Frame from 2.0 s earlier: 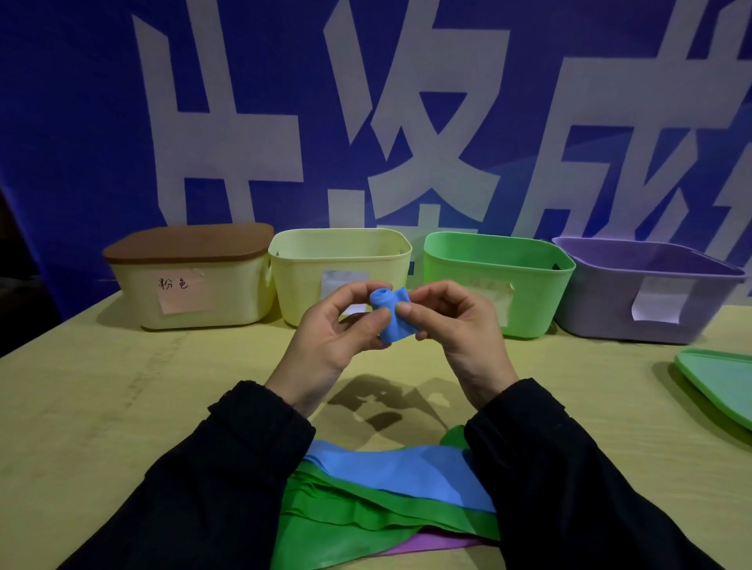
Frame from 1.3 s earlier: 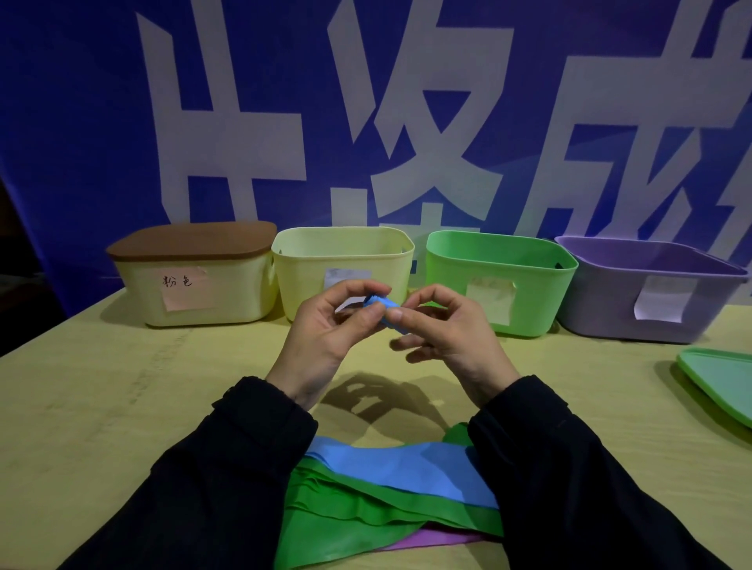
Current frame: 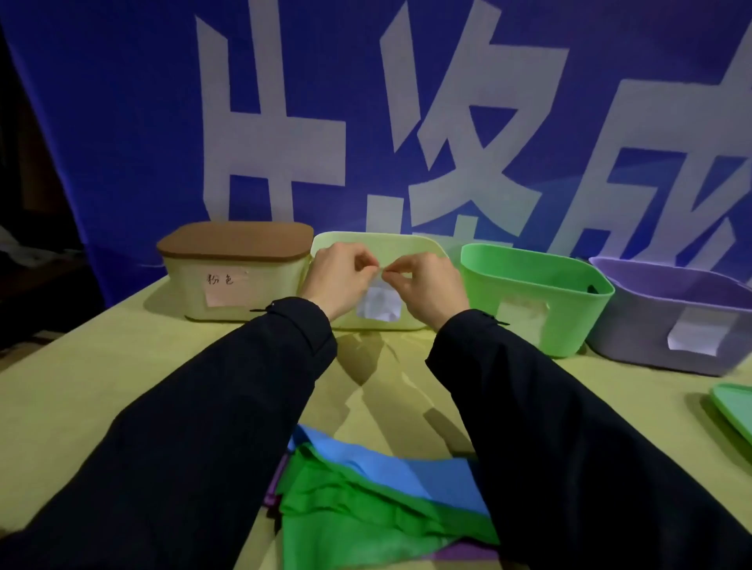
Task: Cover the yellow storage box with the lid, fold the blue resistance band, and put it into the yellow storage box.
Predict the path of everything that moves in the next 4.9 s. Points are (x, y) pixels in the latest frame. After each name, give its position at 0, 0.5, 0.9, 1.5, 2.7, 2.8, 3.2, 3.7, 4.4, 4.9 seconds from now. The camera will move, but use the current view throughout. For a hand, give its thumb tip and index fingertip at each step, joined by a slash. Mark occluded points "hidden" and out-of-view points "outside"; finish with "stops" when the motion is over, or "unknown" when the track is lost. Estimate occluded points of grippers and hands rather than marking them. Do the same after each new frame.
blue resistance band: (394, 474) (394, 474) (356, 487) (451, 425) (428, 421) (429, 421) (429, 420) (440, 416) (458, 421) (475, 379)
left hand: (371, 265)/(374, 266) (339, 391)/(314, 399) (309, 418)/(300, 415) (435, 285)/(438, 259) (419, 330)/(433, 325) (422, 325)/(431, 324) (424, 329)/(427, 318) (430, 327)/(434, 316) (427, 305)/(428, 316) (437, 323)/(442, 306)
right hand: (387, 271)/(386, 272) (371, 356)/(370, 359) (363, 381)/(360, 384) (445, 285)/(432, 297) (450, 332)/(440, 332) (447, 327)/(440, 330) (444, 329)/(440, 322) (441, 328)/(443, 319) (443, 326)/(448, 317) (444, 322)/(442, 319)

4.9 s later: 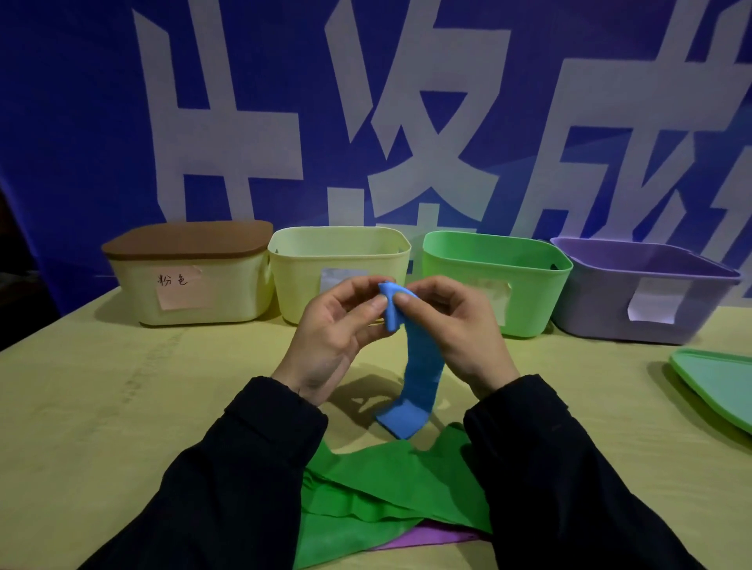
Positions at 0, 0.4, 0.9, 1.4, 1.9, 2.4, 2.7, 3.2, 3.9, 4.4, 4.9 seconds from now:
blue resistance band: (424, 353) (432, 349) (408, 330) (411, 327) (412, 327) (406, 325) (410, 326) (411, 325) (405, 324) (409, 320) (405, 311)
right hand: (396, 301)/(395, 299) (401, 310)/(401, 291) (389, 302)/(395, 310) (396, 298)/(401, 300) (397, 298)/(414, 301) (395, 303)/(400, 305) (402, 301)/(405, 302) (400, 300)/(404, 305) (399, 309)/(410, 320) (399, 301)/(420, 317) (418, 300)/(434, 310)

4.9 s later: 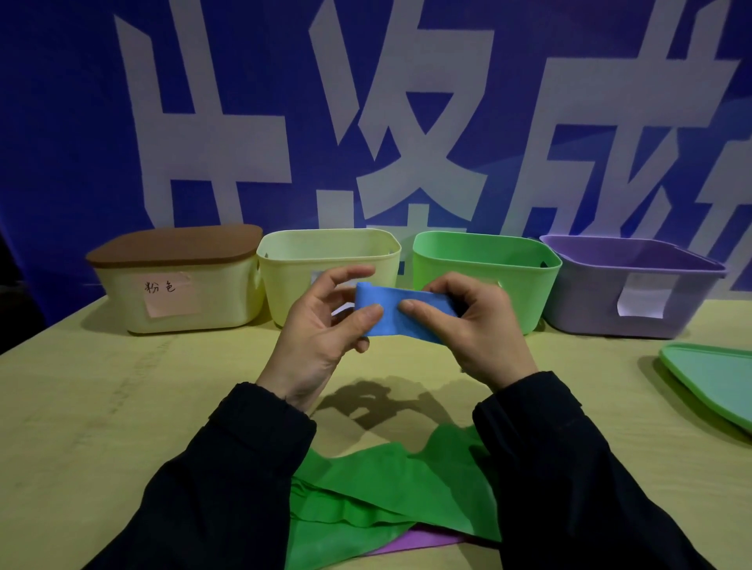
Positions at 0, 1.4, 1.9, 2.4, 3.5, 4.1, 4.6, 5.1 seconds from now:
left hand: (384, 312)/(377, 277) (387, 308)/(374, 280) (385, 311)/(382, 285) (378, 306)/(388, 285) (354, 293)/(364, 270) (368, 298)/(369, 279) (374, 303)/(375, 286) (379, 306)/(376, 292)
right hand: (406, 301)/(423, 311) (400, 306)/(414, 308) (401, 301)/(412, 308) (400, 300)/(415, 313) (426, 308)/(434, 302) (429, 297)/(429, 292) (423, 298)/(423, 293) (410, 305)/(413, 299)

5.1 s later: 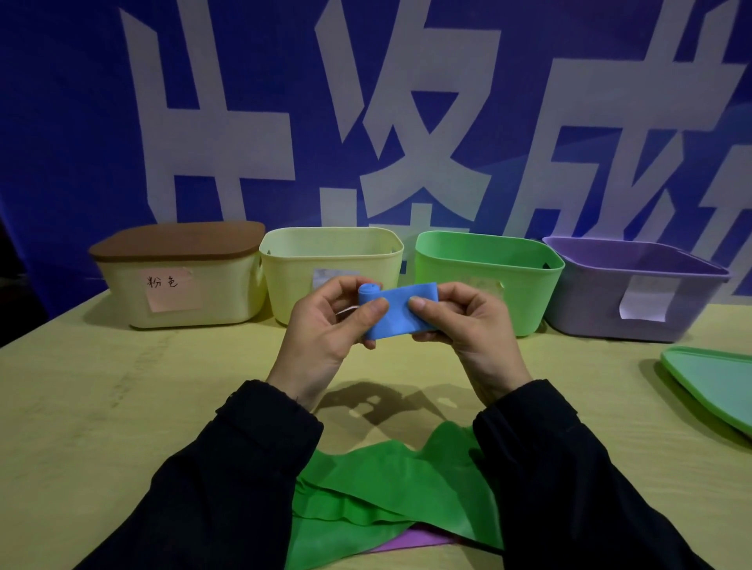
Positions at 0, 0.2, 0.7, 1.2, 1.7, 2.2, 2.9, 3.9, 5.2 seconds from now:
blue resistance band: (395, 310) (397, 309) (394, 309) (390, 310) (391, 301) (397, 308) (391, 310) (348, 279) hidden
left hand: (381, 304)/(378, 290) (383, 301)/(383, 273) (385, 307)/(388, 282) (386, 307)/(386, 286) (376, 306)/(391, 276) (383, 310)/(394, 289) (384, 306)/(387, 292) (342, 280)/(336, 270) (422, 287)/(425, 288)
right hand: (413, 304)/(416, 298) (412, 304)/(416, 299) (409, 307)/(410, 303) (400, 312)/(401, 309) (401, 308)/(411, 303) (408, 303)/(422, 288) (405, 308)/(405, 306) (359, 280)/(364, 275) (422, 292)/(424, 295)

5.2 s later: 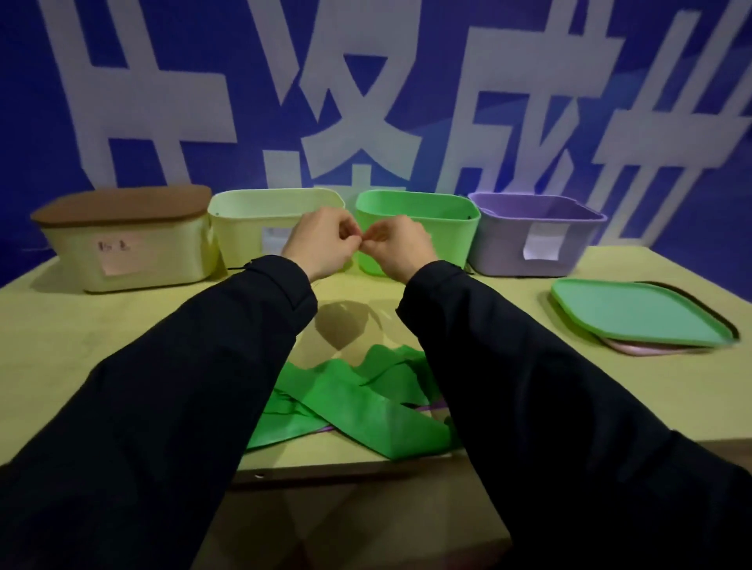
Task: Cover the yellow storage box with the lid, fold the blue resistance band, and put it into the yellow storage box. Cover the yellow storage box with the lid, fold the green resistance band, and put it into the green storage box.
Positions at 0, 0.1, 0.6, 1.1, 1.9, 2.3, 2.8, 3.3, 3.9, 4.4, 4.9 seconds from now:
green plastic lid: (638, 313) (638, 313) (670, 315) (661, 299) (520, 220) (475, 245) (498, 277) (563, 271) (640, 330) (630, 335) (630, 335)
brown plastic lid: (699, 302) (699, 302) (699, 302) (699, 302) (699, 302) (699, 302) (662, 320) (733, 223) (715, 244) (629, 225) (357, 183)
left hand: (357, 238)/(360, 239) (379, 242)/(383, 243) (534, 295)/(530, 302) (551, 316)/(547, 314) (429, 266)/(434, 253) (406, 254)/(400, 243) (434, 276)/(426, 263) (499, 277)/(487, 263) (578, 348)/(600, 342) (528, 273)/(515, 264) (297, 226)/(306, 218)
right hand: (357, 242)/(361, 245) (380, 247)/(383, 250) (561, 321)/(564, 318) (581, 299)/(585, 291) (585, 233)/(608, 228) (566, 301)/(565, 301) (599, 334)/(596, 340) (703, 248)/(698, 249) (683, 288)/(677, 287) (626, 257)/(622, 254) (452, 179)/(443, 177)

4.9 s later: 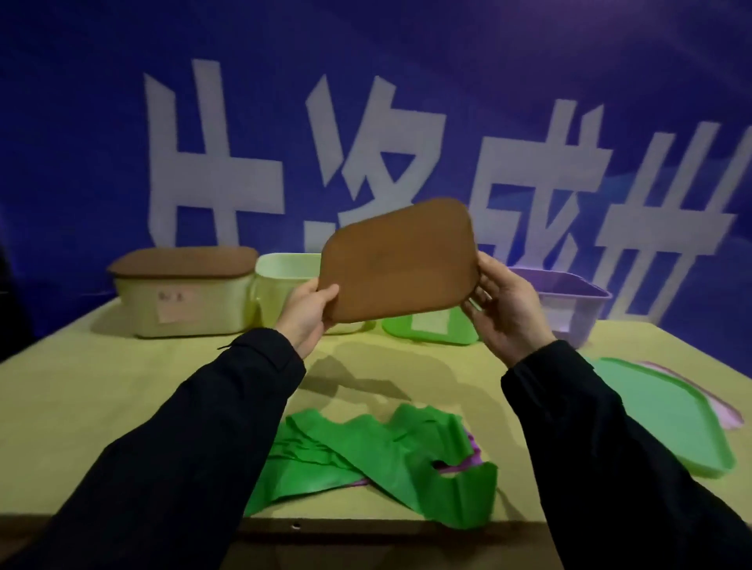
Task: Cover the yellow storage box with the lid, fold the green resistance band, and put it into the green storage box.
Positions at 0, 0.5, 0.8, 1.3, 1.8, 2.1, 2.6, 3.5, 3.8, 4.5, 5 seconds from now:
brown plastic lid: (398, 260) (309, 246) (305, 252) (304, 255) (306, 257) (307, 257) (315, 259) (314, 268) stops
green resistance band: (382, 456) (382, 456) (382, 456) (382, 456) (382, 456) (382, 456) (382, 456) (382, 456) (377, 466) (377, 364) (357, 318)
left hand: (336, 289)/(342, 282) (270, 259)/(266, 258) (277, 258)/(258, 259) (284, 265)/(264, 268) (290, 274)/(277, 271) (299, 264)/(278, 269) (315, 261)/(289, 261) (302, 304)/(301, 319) (332, 395)/(293, 407) (352, 248)/(358, 248) (360, 250)/(357, 236)
right hand: (474, 259)/(467, 257) (370, 256)/(368, 255) (359, 262)/(358, 264) (323, 262)/(333, 273) (321, 271)/(325, 270) (315, 267)/(327, 276) (316, 271)/(329, 274) (343, 313)/(343, 322) (337, 370)/(338, 375) (380, 258)/(358, 284) (363, 265)/(364, 273)

